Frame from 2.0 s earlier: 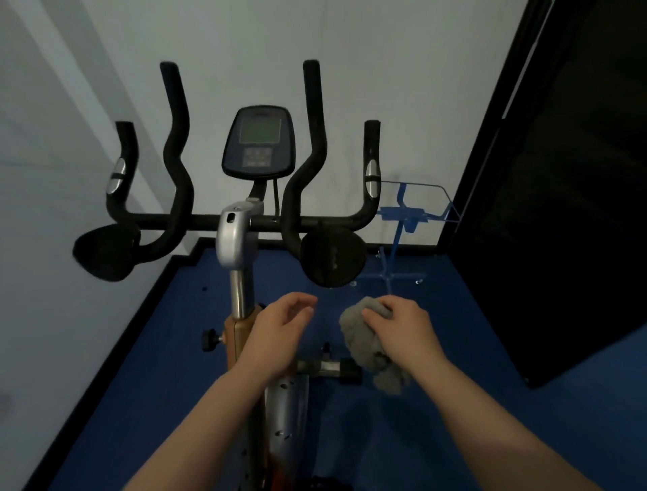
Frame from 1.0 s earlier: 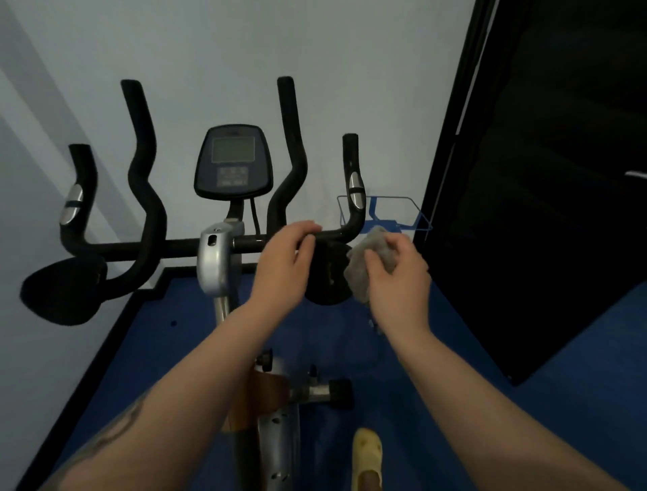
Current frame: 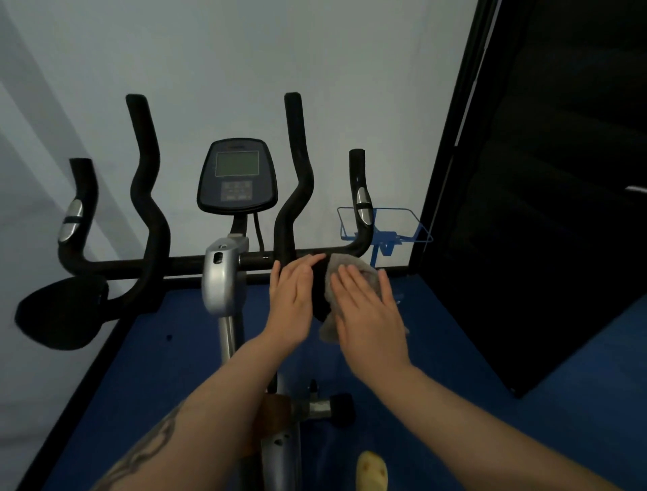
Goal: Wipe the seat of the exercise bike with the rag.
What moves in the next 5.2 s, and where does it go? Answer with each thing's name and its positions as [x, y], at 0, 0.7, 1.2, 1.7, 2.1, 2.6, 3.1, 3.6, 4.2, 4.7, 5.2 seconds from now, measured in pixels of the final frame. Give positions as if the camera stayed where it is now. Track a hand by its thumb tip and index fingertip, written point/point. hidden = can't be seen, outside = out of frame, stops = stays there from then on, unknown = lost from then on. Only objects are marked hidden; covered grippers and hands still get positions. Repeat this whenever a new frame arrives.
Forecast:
grey rag: [346, 285] [348, 287] [340, 281] [341, 270] [340, 268] [344, 276] [341, 277] [344, 263] [344, 276] [339, 282] [333, 272]
left hand: [302, 267]/[325, 252] [300, 265]/[320, 255] [308, 251]/[322, 271] [308, 256]/[322, 268] stops
right hand: [341, 316]/[339, 280] [319, 314]/[320, 282] [345, 280]/[345, 249] [344, 257]/[345, 256] [344, 255]/[347, 254] [349, 285]/[350, 251] [348, 290]/[345, 253] [352, 253]/[346, 245] [354, 291]/[350, 252] [347, 253]/[335, 257] [345, 251]/[342, 248]

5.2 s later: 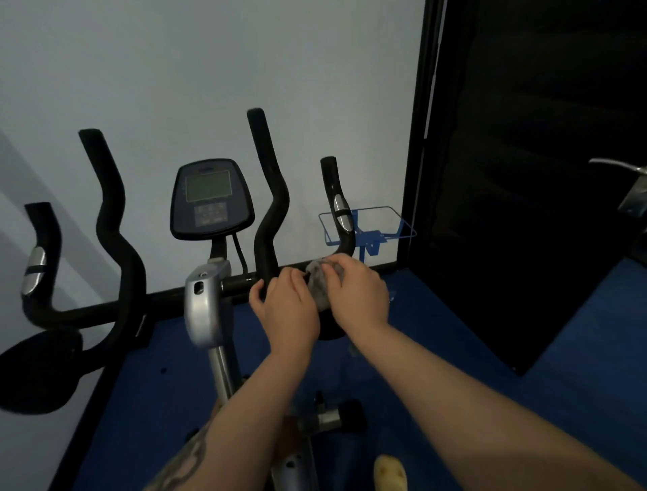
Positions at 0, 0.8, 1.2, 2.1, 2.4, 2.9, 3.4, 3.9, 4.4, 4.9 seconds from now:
grey rag: [319, 283] [321, 283] [324, 278] [333, 267] [325, 281] [326, 280] [318, 288] [342, 277] [329, 267] [319, 250]
left hand: [288, 274]/[306, 281] [287, 273]/[305, 281] [287, 274]/[307, 281] [287, 275]/[307, 280] [287, 275]/[308, 284] [269, 296]/[281, 276] [277, 290]/[283, 270] [300, 257]/[317, 258] [294, 261]/[306, 262] [213, 268]/[222, 256]
right hand: [328, 261]/[325, 258] [322, 259]/[319, 255] [320, 259]/[320, 257] [333, 252]/[329, 249] [332, 274]/[323, 260] [331, 271]/[328, 252] [293, 300]/[291, 273] [337, 278]/[335, 252] [325, 259]/[317, 259] [323, 216]/[313, 215]

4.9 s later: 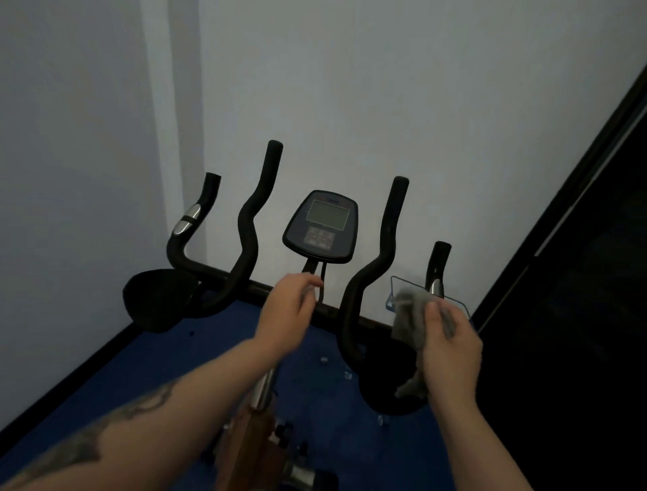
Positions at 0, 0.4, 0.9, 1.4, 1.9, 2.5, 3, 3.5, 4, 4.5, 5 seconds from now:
grey rag: [412, 329] [346, 293] [328, 305] [324, 302] [339, 297] [393, 287] [358, 295] [354, 297] [368, 275] [362, 276] [314, 286]
left hand: [310, 290]/[322, 283] [310, 279]/[317, 282] [302, 283]/[311, 288] [303, 283]/[312, 287] [301, 285]/[308, 294] [299, 284]/[305, 294] [301, 284]/[309, 292] [301, 284]/[310, 290] [301, 285]/[310, 291] [301, 284]/[308, 292] [297, 284]/[305, 298]
right hand: [431, 302]/[422, 296] [347, 288]/[338, 277] [322, 297]/[316, 291] [317, 304]/[323, 288] [335, 299]/[337, 282] [387, 271]/[401, 260] [340, 297]/[378, 277] [335, 306]/[375, 271] [368, 278]/[393, 252] [365, 278]/[377, 253] [319, 296]/[315, 269]

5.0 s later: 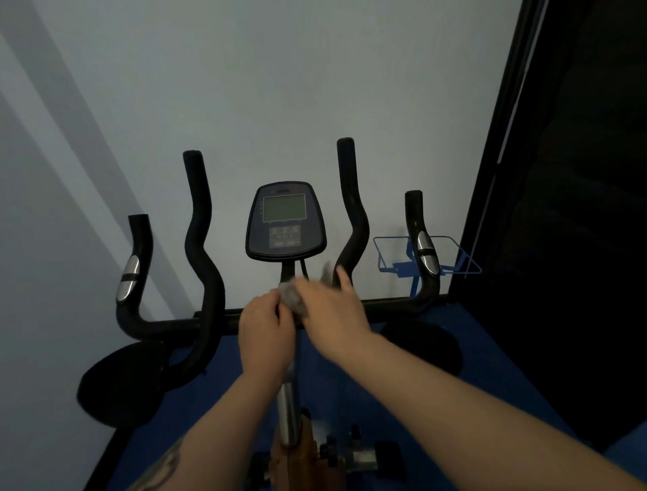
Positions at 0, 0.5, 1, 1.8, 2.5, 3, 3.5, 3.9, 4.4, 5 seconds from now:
grey rag: [298, 295] [297, 302] [302, 313] [307, 303] [344, 265] [337, 273] [376, 296] [371, 303] [378, 300] [404, 298]
left hand: [279, 300]/[293, 311] [266, 304]/[285, 302] [271, 303]/[286, 300] [274, 301]/[289, 300] [278, 307]/[290, 304] [278, 305]/[291, 304] [350, 281]/[341, 261] [334, 296]/[337, 270] stops
right hand: [308, 302]/[291, 276] [304, 312]/[297, 292] [312, 324]/[296, 294] [314, 294]/[292, 277] [337, 261]/[360, 243] [336, 269]/[350, 241] [369, 306]/[365, 299] [368, 308]/[362, 297] [377, 312]/[373, 301] [400, 313]/[394, 297]

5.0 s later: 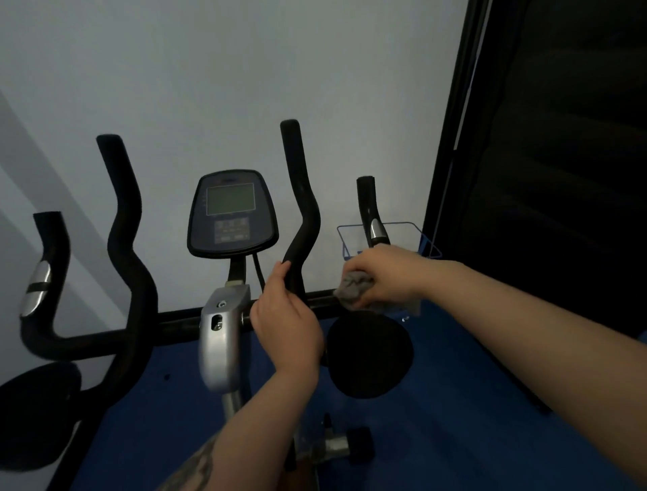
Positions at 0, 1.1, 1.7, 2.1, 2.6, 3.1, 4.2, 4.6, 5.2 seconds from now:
grey rag: [357, 290] [393, 264] [374, 229] [373, 217] [374, 182] [365, 186] [370, 195] [376, 223] [386, 272]
left hand: [282, 291]/[285, 263] [300, 262]/[305, 222] [300, 263]/[302, 222] [311, 238]/[305, 230] stops
right hand: [352, 305]/[346, 288] [382, 253]/[391, 243] [366, 227]/[378, 212] [368, 211]/[377, 205] [363, 181]/[373, 168] [355, 186]/[363, 173] [359, 182]/[371, 178] [364, 210]/[379, 202] [368, 265]/[392, 244]

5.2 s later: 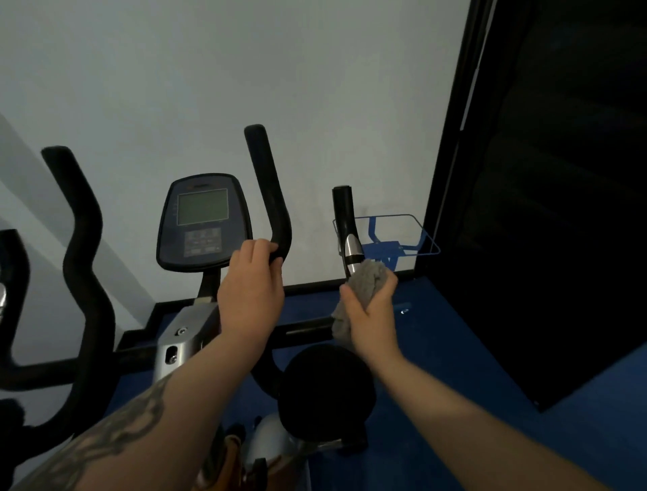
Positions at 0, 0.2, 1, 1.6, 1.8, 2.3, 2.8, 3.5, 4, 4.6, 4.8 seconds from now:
grey rag: [360, 295] [354, 233] [363, 290] [297, 316] [303, 319] [315, 321] [306, 279] [269, 276] [273, 240] [238, 300] [263, 251]
left hand: [276, 259]/[273, 251] [277, 259]/[272, 250] [278, 258]/[273, 251] [246, 303]/[245, 276] [245, 304]/[243, 280] [241, 301]/[245, 282] [242, 298]/[245, 299] [244, 307]/[245, 310] [196, 311]/[207, 302] [189, 313]/[198, 308] [191, 313]/[199, 308]
right hand: [341, 287]/[367, 264] [341, 215]/[357, 211] [347, 284]/[369, 259] [287, 328]/[289, 309] [296, 338]/[286, 317] [303, 334]/[304, 313] [294, 252]/[297, 243] [275, 240]/[289, 252] [254, 237]/[258, 213] [235, 320]/[234, 312] [264, 253]/[246, 242]

